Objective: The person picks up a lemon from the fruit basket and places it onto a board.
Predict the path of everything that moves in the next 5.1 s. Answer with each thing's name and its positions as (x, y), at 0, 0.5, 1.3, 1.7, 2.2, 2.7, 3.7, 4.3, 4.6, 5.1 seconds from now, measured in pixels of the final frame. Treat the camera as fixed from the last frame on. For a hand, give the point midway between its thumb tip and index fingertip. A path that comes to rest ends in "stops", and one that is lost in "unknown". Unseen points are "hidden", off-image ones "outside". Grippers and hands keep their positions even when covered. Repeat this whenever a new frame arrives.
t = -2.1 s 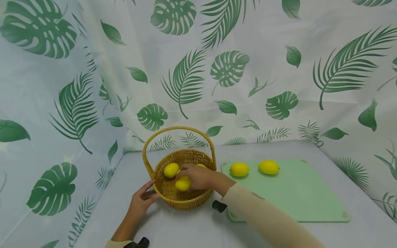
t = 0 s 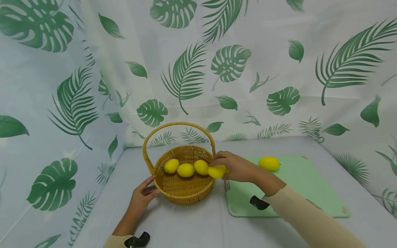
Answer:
yellow lemon: (216, 172) (233, 168) (255, 165) (263, 165) (273, 164) (283, 162) (296, 161) stops
right hand: (223, 173) (239, 170) (260, 165) (270, 165) (280, 165) (290, 161) (302, 161) stops

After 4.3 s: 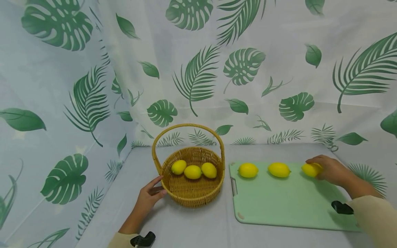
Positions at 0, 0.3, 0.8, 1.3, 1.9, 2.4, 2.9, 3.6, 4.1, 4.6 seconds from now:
right hand: (316, 170) (315, 171) (316, 171) (316, 172) (315, 172) (306, 175) (290, 180) (261, 176) (244, 174) (232, 173)

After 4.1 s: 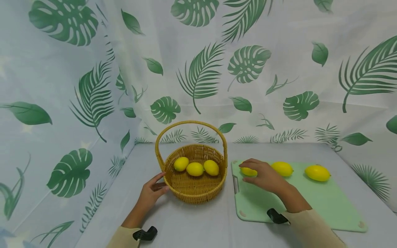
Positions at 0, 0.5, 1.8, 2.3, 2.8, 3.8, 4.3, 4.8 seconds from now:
yellow lemon: (212, 167) (212, 167) (212, 167) (207, 169) (206, 171) (204, 177) (202, 177) (206, 176)
right hand: (247, 173) (234, 171) (212, 172) (211, 169) (209, 169) (211, 176) stops

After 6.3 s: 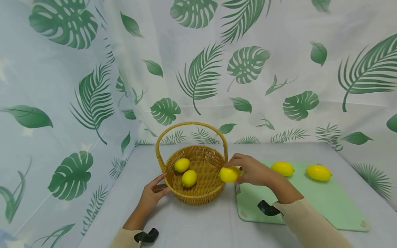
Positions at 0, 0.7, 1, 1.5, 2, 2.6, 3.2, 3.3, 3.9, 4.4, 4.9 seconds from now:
yellow lemon: (229, 174) (240, 181) (242, 184) (250, 191) (254, 194) (256, 194) stops
right hand: (235, 175) (246, 182) (249, 185) (256, 190) (260, 194) (262, 195) (262, 195) (262, 195) (263, 196) (262, 193) (261, 190)

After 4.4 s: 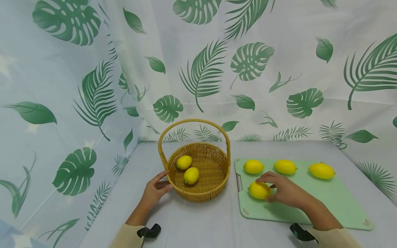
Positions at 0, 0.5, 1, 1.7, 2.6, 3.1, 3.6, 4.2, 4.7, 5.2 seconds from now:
right hand: (265, 191) (263, 188) (257, 183) (241, 177) (219, 174) (212, 175) (208, 173) (202, 172) (200, 171) (197, 173)

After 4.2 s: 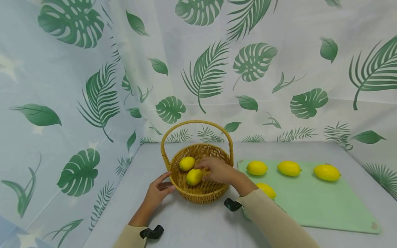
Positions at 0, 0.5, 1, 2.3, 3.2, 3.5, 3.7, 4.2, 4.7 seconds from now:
yellow lemon: (194, 177) (194, 177) (193, 177) (194, 177) (195, 179) (196, 180) (198, 180) (202, 179) (207, 179)
right hand: (205, 174) (202, 172) (199, 174) (200, 177) (201, 180) (201, 181) (203, 181) (208, 180) (212, 180)

